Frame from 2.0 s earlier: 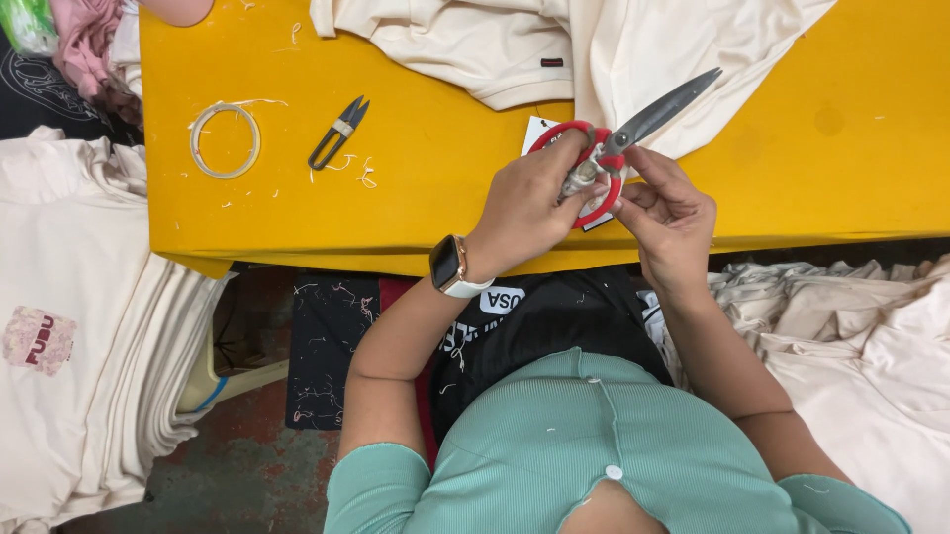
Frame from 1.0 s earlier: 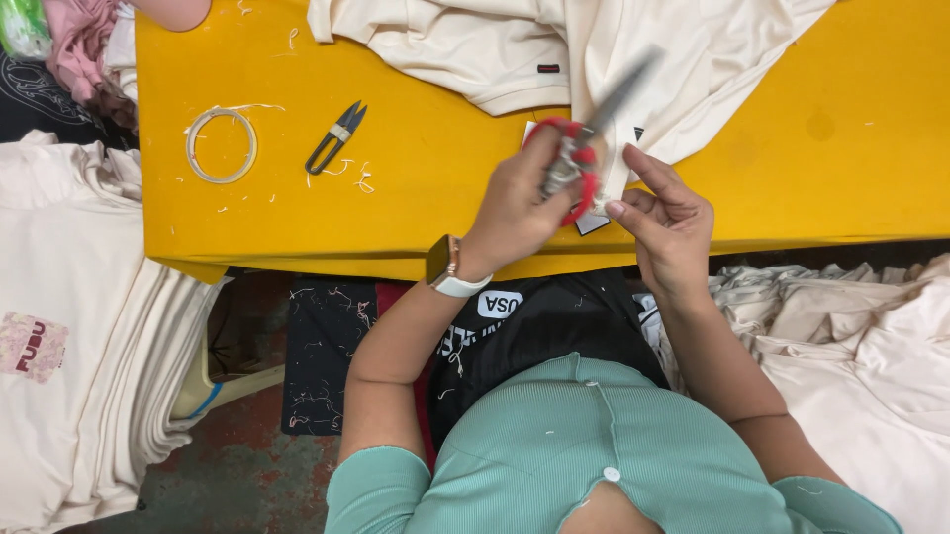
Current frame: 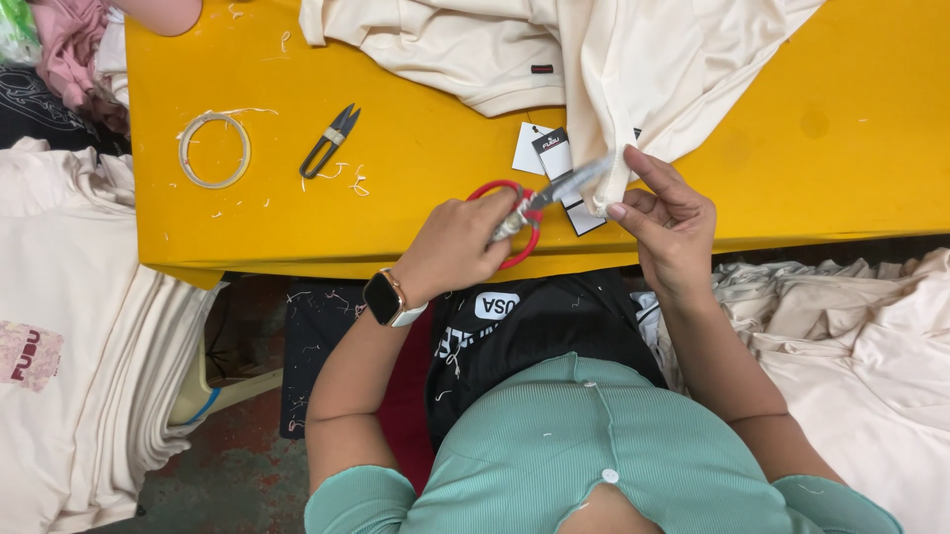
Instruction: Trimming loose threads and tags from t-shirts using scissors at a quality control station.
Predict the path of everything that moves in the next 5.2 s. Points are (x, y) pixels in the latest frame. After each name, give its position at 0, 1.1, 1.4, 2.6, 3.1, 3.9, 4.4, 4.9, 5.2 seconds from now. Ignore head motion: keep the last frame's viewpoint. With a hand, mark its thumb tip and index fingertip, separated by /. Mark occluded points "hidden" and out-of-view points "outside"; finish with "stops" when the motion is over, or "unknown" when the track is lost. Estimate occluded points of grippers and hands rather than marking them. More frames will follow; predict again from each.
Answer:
red-handled scissors: (534, 205) (588, 154) (603, 165) (586, 165) (557, 178) (536, 224) (564, 217) (552, 177) (558, 157)
cream t-shirt with tags: (603, 59) (602, 61) (605, 63) (602, 60) (606, 60) (610, 56) (607, 55) (610, 51) (618, 44)
left hand: (502, 247)/(513, 217) (587, 198)/(584, 156) (591, 205)/(587, 166) (587, 207)/(577, 170) (570, 213)/(555, 189) (508, 251)/(512, 216) (537, 256)/(542, 216) (593, 200)/(574, 178) (594, 178)/(579, 161)
right hand: (606, 211)/(636, 153) (601, 210)/(629, 155) (602, 211)/(631, 155) (596, 210)/(617, 156) (598, 205)/(620, 149) (620, 193)/(648, 142) (615, 194)/(653, 146) (609, 189)/(647, 140) (609, 190)/(646, 139)

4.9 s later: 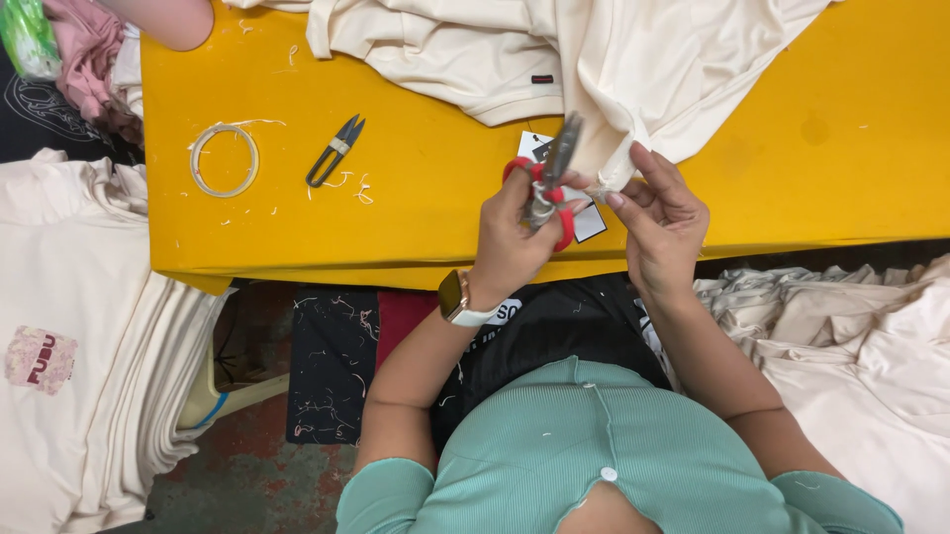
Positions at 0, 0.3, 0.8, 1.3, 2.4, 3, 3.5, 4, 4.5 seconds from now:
red-handled scissors: (549, 184) (555, 165) (560, 187) (553, 225) (494, 260) (462, 198) (464, 193) stops
cream t-shirt with tags: (606, 62) (614, 55) (621, 56) (612, 59) (574, 47) (558, 36) stops
left hand: (590, 206)/(570, 185) (590, 185)/(576, 169) (551, 208)/(547, 196) (527, 260)/(532, 224) (517, 290)/(516, 268) (476, 212)/(466, 201) stops
right hand: (607, 196)/(643, 148) (607, 197)/(642, 147) (607, 198)/(643, 146) (606, 201)/(645, 149) outside outside outside outside outside

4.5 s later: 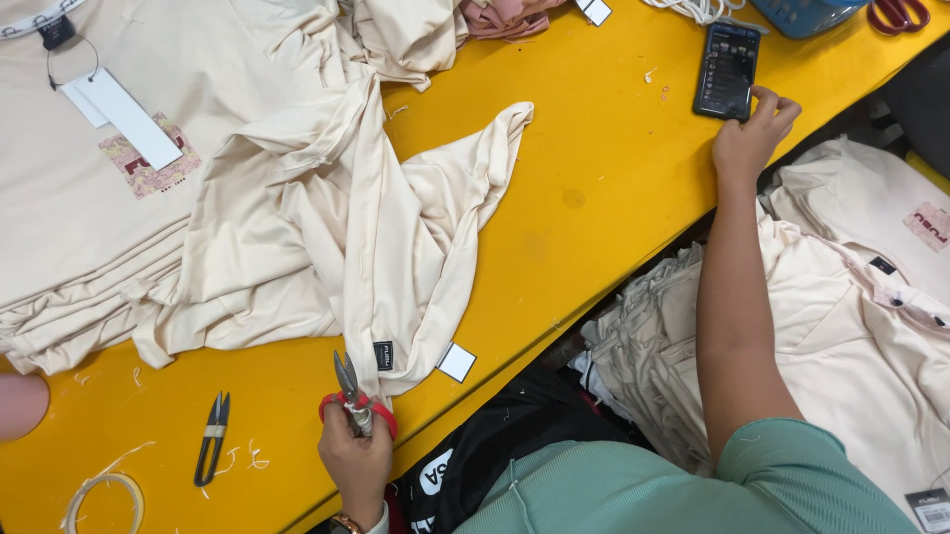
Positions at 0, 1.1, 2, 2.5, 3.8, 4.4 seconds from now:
red-handled scissors: (355, 399) (348, 399) (346, 405) (337, 425) (460, 409) (458, 406)
cream t-shirt with tags: (362, 245) (356, 245) (357, 248) (367, 273) (383, 281) (381, 281)
left hand: (370, 409)/(358, 415) (364, 413)/(352, 420) (364, 412)/(348, 406) (380, 427)/(353, 416) (466, 449)/(450, 423) (465, 446)/(448, 417)
right hand: (742, 127)/(750, 95) (711, 115)/(776, 76) (713, 109)/(762, 76) (417, 351)/(412, 351) (475, 370)/(471, 319) (473, 361)/(471, 313)

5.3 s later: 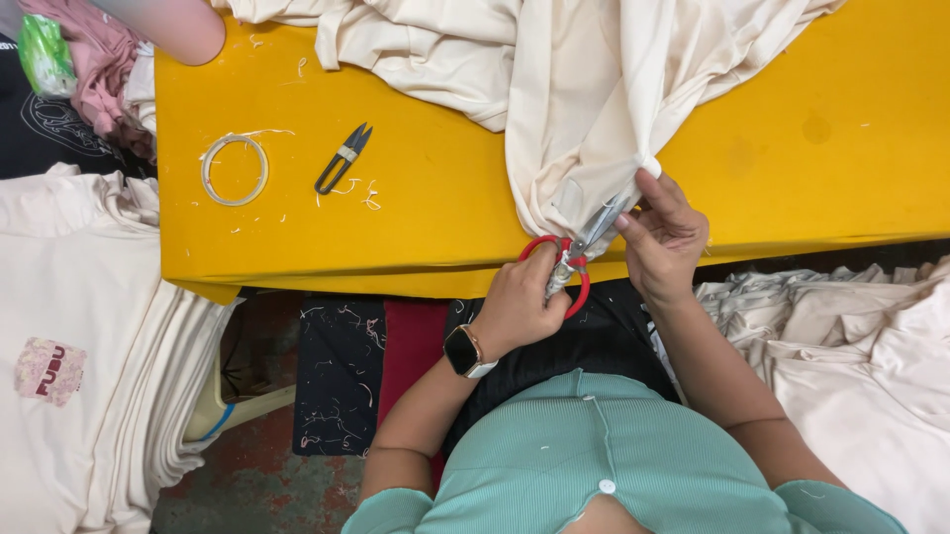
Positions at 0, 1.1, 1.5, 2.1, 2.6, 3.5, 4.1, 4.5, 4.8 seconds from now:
red-handled scissors: (574, 252) (579, 236) (537, 210) (529, 228) (548, 242) (573, 237) (576, 233) (576, 235) (584, 230)
left hand: (558, 294)/(561, 263) (562, 279)/(571, 249) (558, 235)/(541, 199) (568, 256)/(540, 232) (546, 281)/(537, 255) (555, 283)/(555, 249) (562, 280)/(560, 243) (559, 278)/(564, 244) (569, 276)/(568, 233)
right hand: (617, 220)/(651, 174) (613, 215)/(650, 167) (582, 235)/(589, 189) (609, 207)/(619, 136) (604, 208)/(638, 154) (611, 209)/(645, 158) (613, 207)/(645, 155) (626, 194)/(648, 158) (621, 199)/(653, 149)

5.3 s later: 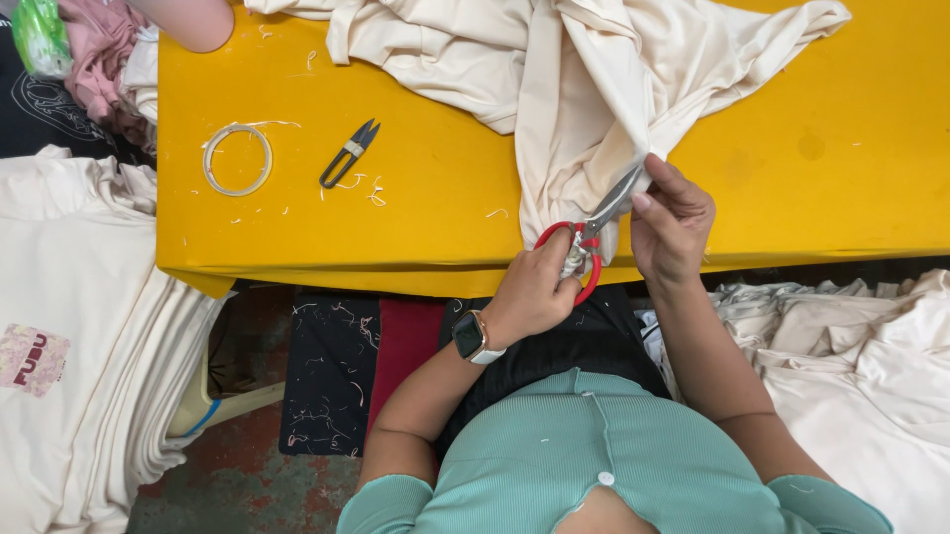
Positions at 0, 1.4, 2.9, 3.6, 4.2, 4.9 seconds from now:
red-handled scissors: (588, 233) (586, 230) (552, 199) (508, 209) (542, 216) (551, 232)
cream t-shirt with tags: (586, 86) (589, 87) (582, 85) (600, 72) (606, 82) (603, 91)
left hand: (571, 280)/(578, 245) (572, 275)/(577, 237) (574, 227)/(561, 199) (544, 241)/(534, 217) (567, 250)/(555, 220) (568, 261)/(557, 234)
right hand: (636, 201)/(663, 160) (627, 199)/(657, 154) (603, 216)/(608, 157) (639, 83)/outside (707, 54)/outside (637, 190)/(670, 147)

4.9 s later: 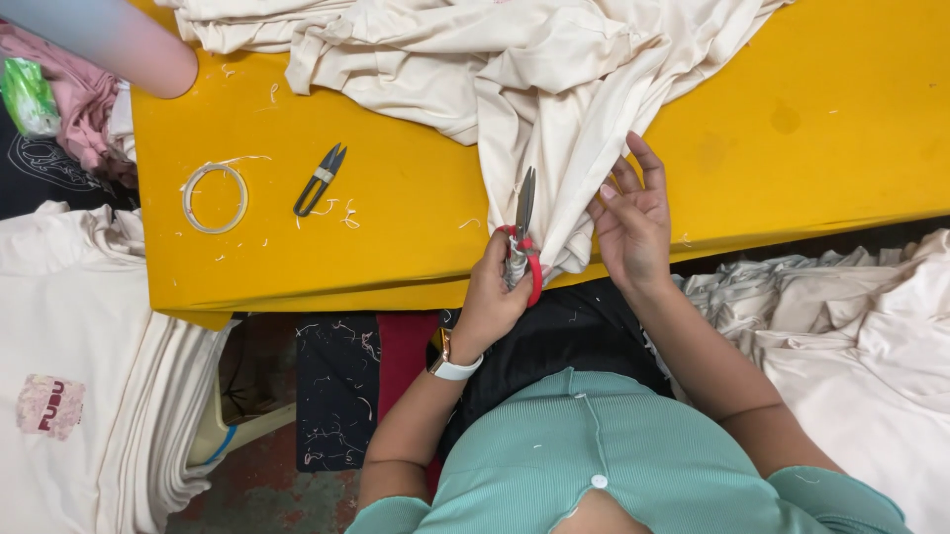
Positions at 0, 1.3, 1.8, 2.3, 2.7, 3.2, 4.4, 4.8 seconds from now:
red-handled scissors: (521, 242) (574, 234) (576, 234) (577, 233) (584, 224) (587, 220) (579, 219) (583, 210)
left hand: (541, 268)/(528, 243) (560, 276)/(559, 244) (560, 277)/(561, 243) (559, 277)/(565, 242) (569, 272)/(570, 235) (573, 270)/(573, 234) (563, 271)/(566, 235) (566, 267)/(572, 228)
right hand: (605, 189)/(633, 143) (618, 206)/(657, 152) (623, 200)/(658, 150) (630, 195)/(659, 149) (619, 201)/(657, 148) (622, 196)/(661, 137) (624, 182)/(664, 124) (619, 185)/(657, 123)

